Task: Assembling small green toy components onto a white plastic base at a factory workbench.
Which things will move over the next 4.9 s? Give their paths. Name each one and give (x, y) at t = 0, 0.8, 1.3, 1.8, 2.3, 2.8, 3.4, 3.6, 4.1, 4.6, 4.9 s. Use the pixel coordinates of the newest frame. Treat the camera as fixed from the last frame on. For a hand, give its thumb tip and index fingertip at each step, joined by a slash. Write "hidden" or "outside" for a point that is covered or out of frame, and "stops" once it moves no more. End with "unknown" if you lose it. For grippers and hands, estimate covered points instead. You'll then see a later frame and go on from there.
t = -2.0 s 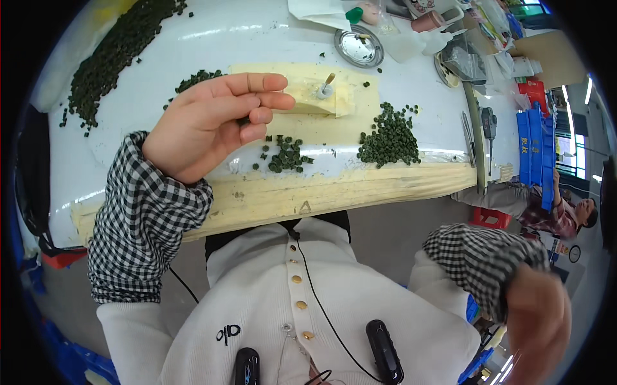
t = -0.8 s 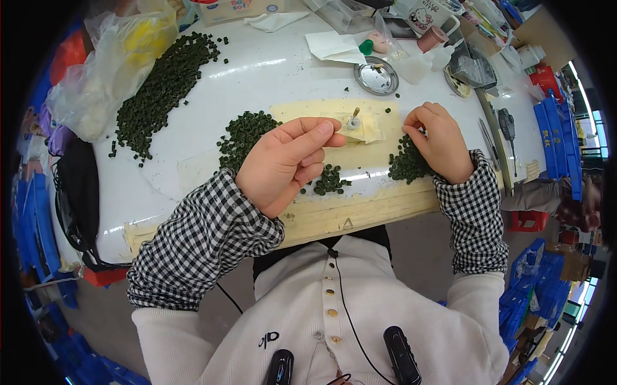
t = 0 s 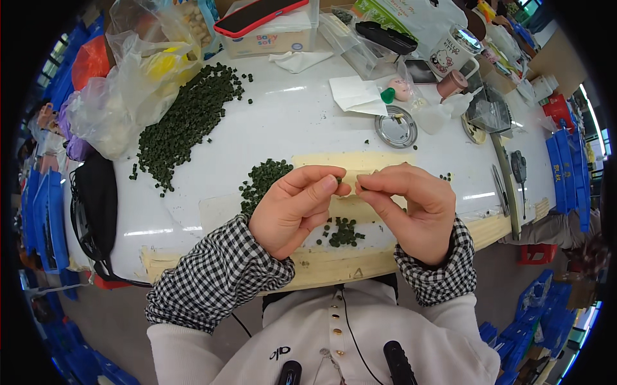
small green toy wheel disc: hidden (350, 189) (349, 186) (343, 185) (341, 180) (340, 178) (341, 182) stops
left hand: (325, 182)/(339, 172) (334, 197)/(340, 185) (335, 199)/(339, 185) (333, 194)/(338, 183) (331, 193)/(334, 174) (327, 192)/(332, 174) (327, 196)/(333, 181) (326, 196)/(334, 181) (325, 196)/(328, 179) (325, 195)/(333, 179) (327, 195)/(335, 180)
right hand: (370, 196)/(364, 179) (358, 197)/(356, 184) (358, 197)/(355, 184) (356, 201)/(351, 185) (355, 202)/(345, 177) (357, 201)/(344, 173) (355, 202)/(343, 178) stops

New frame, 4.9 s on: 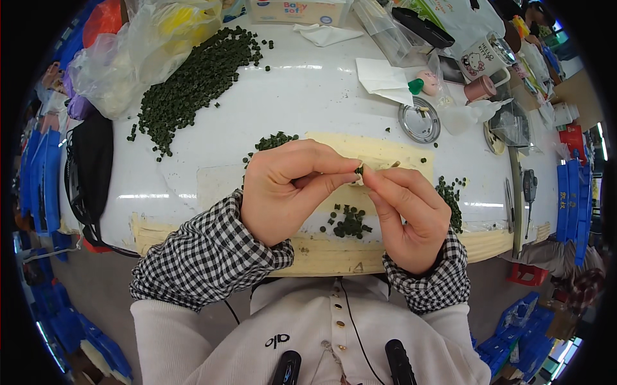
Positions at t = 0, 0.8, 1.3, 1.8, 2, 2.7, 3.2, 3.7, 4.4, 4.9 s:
small green toy wheel half: (358, 170) (354, 146) (351, 137) (356, 139) (352, 133) (348, 127) (346, 131) (345, 133) (341, 131) (359, 168)
small green toy wheel disc: (361, 170) (358, 147) (354, 137) (360, 140) (355, 134) (351, 128) (350, 130) (348, 133) (344, 130) (362, 169)
left hand: (342, 182)/(354, 166) (340, 160)/(344, 147) (338, 147)/(338, 138) (346, 151)/(346, 143) (339, 145)/(340, 136) (339, 138)/(341, 131) (336, 135)/(335, 127) (334, 142)/(334, 137) (335, 145)/(336, 136) (346, 179)/(350, 169)
right hand: (374, 194)/(367, 166) (462, 290)/(460, 277) (370, 311)/(372, 311) (321, 283)/(320, 282) (318, 282)/(317, 280) (398, 295)/(400, 295) (255, 332)/(254, 329) (239, 346)/(248, 341) (231, 335)/(250, 338) (390, 289)/(385, 276)

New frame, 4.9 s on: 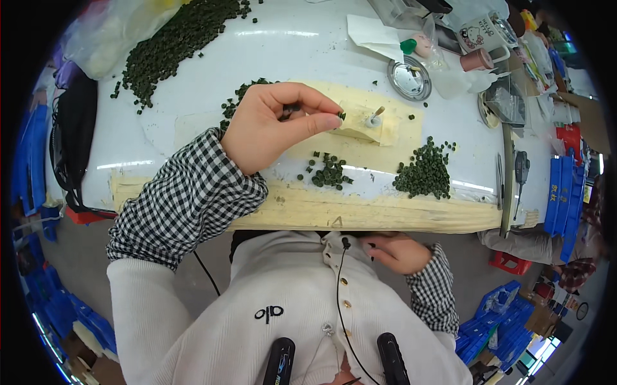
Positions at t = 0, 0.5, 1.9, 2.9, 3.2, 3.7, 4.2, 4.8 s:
needle applicator with wooden handle: (378, 113) (378, 113) (378, 113) (378, 113) (379, 116) (391, 133) (376, 126) (403, 117)
small green toy wheel half: (340, 116) (338, 118) (338, 123) (336, 120) (337, 124) (340, 131) stops
small green toy wheel disc: (344, 116) (342, 118) (342, 123) (340, 120) (341, 124) (344, 131) stops
right hand: (371, 252)/(367, 238) (400, 198)/(400, 172) (356, 148)/(344, 115) (390, 128)/(398, 102) (387, 120)/(393, 108) (409, 124)/(413, 118) (387, 116)/(385, 112) (421, 109)/(420, 109)

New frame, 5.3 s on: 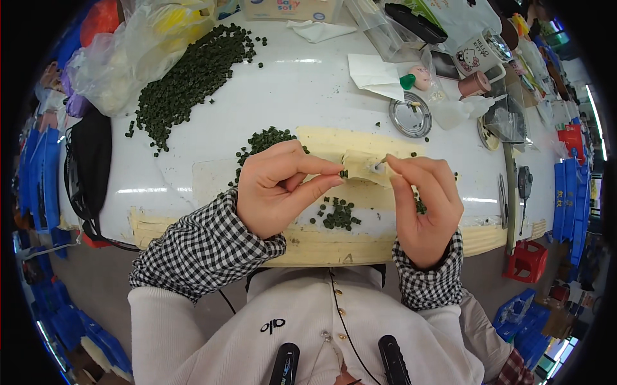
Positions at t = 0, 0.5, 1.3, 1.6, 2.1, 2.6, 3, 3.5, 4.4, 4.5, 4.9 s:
small green toy wheel half: (342, 174) (343, 171) (344, 177) (346, 171) (348, 173) (345, 176) (345, 177) (345, 179) (347, 178) (349, 189) hidden
small green toy wheel disc: (346, 174) (347, 170) (347, 177) (349, 170) (350, 173) (348, 176) (348, 176) (349, 179) (350, 178) (353, 189) hidden
left hand: (326, 184)/(333, 170) (325, 181)/(336, 164) (328, 184)/(340, 167) (328, 190)/(342, 163) (330, 196)/(345, 171) (326, 188)/(335, 172) (325, 187)/(335, 172) (326, 188)/(336, 173) (330, 190)/(339, 175) (333, 199)/(341, 186) (336, 207)/(342, 200)
right hand: (393, 176)/(393, 155) (361, 197)/(350, 166) (360, 202)/(351, 171) (359, 199)/(352, 167) (363, 198)/(353, 171) (361, 198)/(352, 172) (362, 199)/(352, 172) (364, 202)/(353, 173) (375, 199)/(368, 173) (408, 190)/(407, 169) (443, 177)/(446, 173)

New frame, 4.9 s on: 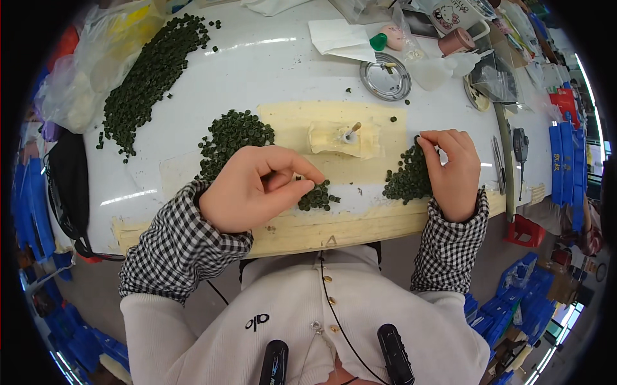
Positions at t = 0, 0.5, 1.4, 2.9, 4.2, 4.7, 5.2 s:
small green toy wheel disc: hidden hidden hidden (341, 166) (316, 159) stops
left hand: (306, 187)/(312, 178) (286, 139)/(310, 138) (289, 153)/(305, 150) (300, 176)/(309, 161) (304, 173)/(299, 159) (298, 172)/(304, 155) (298, 171)/(302, 155)
right hand: (428, 141)/(431, 137) (433, 140)/(437, 139) (349, 177)/(339, 156) (346, 171)/(337, 157) (329, 183)/(317, 161) stops

